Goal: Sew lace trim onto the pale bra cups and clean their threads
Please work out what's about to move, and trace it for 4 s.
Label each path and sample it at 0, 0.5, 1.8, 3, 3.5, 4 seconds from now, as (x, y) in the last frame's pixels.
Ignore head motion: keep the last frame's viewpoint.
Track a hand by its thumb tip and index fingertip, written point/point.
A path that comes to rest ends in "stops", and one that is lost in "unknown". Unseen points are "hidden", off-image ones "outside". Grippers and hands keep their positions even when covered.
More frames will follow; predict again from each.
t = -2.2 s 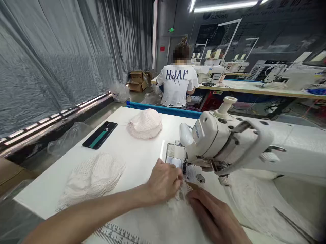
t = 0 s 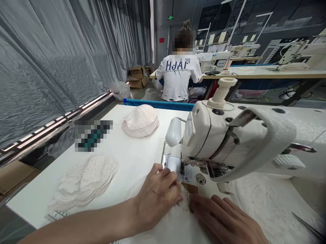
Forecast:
pale bra cup with white lace trim: (174, 213) (169, 215) (169, 218) (171, 206) (167, 176) (167, 175)
left hand: (182, 189)/(177, 192) (183, 190)/(171, 192) (185, 204)/(171, 196) (186, 218)/(172, 190) (180, 195)/(177, 169) (178, 182)/(178, 172)

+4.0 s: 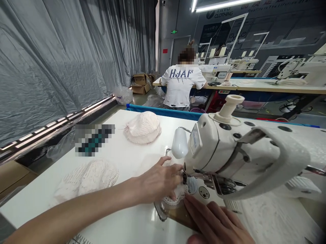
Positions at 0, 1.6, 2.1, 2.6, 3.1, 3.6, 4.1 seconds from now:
pale bra cup with white lace trim: (169, 186) (167, 180) (168, 176) stops
left hand: (181, 195)/(180, 184) (177, 216)/(166, 212) (189, 217)/(179, 202) (186, 209)/(179, 202) (184, 215)/(171, 207) (166, 195)/(160, 207) (170, 202)/(165, 209)

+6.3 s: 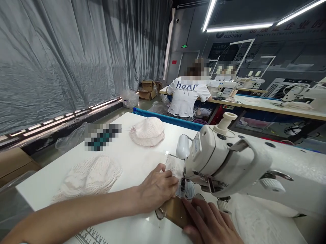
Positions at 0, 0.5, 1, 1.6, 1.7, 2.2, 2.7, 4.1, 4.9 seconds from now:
pale bra cup with white lace trim: (172, 175) (166, 189) (168, 180) (167, 182) (167, 182) (167, 182) (167, 175) (175, 240) (178, 229)
left hand: (178, 189)/(173, 190) (186, 232)/(175, 214) (190, 225)/(182, 200) (182, 204)/(177, 209) (182, 205)/(177, 209) (186, 213)/(183, 206) (188, 209)/(185, 194) (177, 226)/(175, 206) (180, 195)/(180, 197)

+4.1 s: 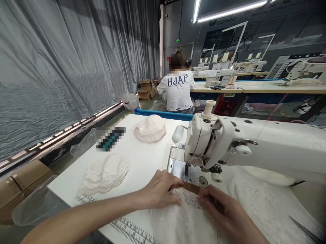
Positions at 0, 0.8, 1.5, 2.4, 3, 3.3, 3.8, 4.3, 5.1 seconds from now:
pale bra cup with white lace trim: (182, 213) (184, 205) (186, 184) (183, 184) (183, 183) (184, 181) (180, 166) (186, 169) (182, 169)
left hand: (183, 203)/(180, 187) (183, 178)/(184, 180) unknown
right hand: (200, 194)/(200, 202) (192, 203)/(188, 187) (195, 198)/(192, 187) (204, 206)/(194, 208) (200, 201)/(193, 204) (191, 210)/(191, 198) (193, 195)/(191, 175) (207, 191)/(203, 183) (197, 201)/(196, 185)

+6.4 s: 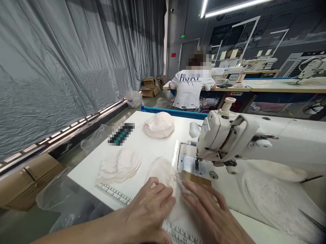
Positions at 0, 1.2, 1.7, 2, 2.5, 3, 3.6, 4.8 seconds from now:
pale bra cup with white lace trim: (168, 190) (171, 237) (174, 183) (173, 176) (175, 174) (174, 173) (176, 171) (177, 167)
left hand: (182, 242)/(176, 199) (186, 212)/(178, 212) (191, 173)/(182, 168) (184, 150)/(185, 155) (196, 178)/(196, 178) (193, 175)/(195, 178) (196, 177)/(197, 180) (197, 175)/(195, 176)
right hand: (189, 243)/(184, 194) (190, 227)/outside (212, 195)/(194, 185) unknown

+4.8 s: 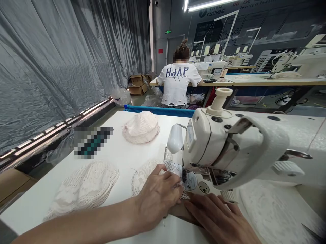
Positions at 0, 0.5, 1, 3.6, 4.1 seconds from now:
pale bra cup with white lace trim: (158, 183) (160, 170) (160, 170) outside outside
sheer white lace cup piece: (273, 209) (273, 209) (273, 209) hidden outside
left hand: (182, 193)/(180, 193) (180, 184)/(181, 185) (183, 188)/(182, 197) unknown
right hand: (205, 221)/(186, 203) (198, 220)/(186, 195) (204, 214)/(186, 195) unknown

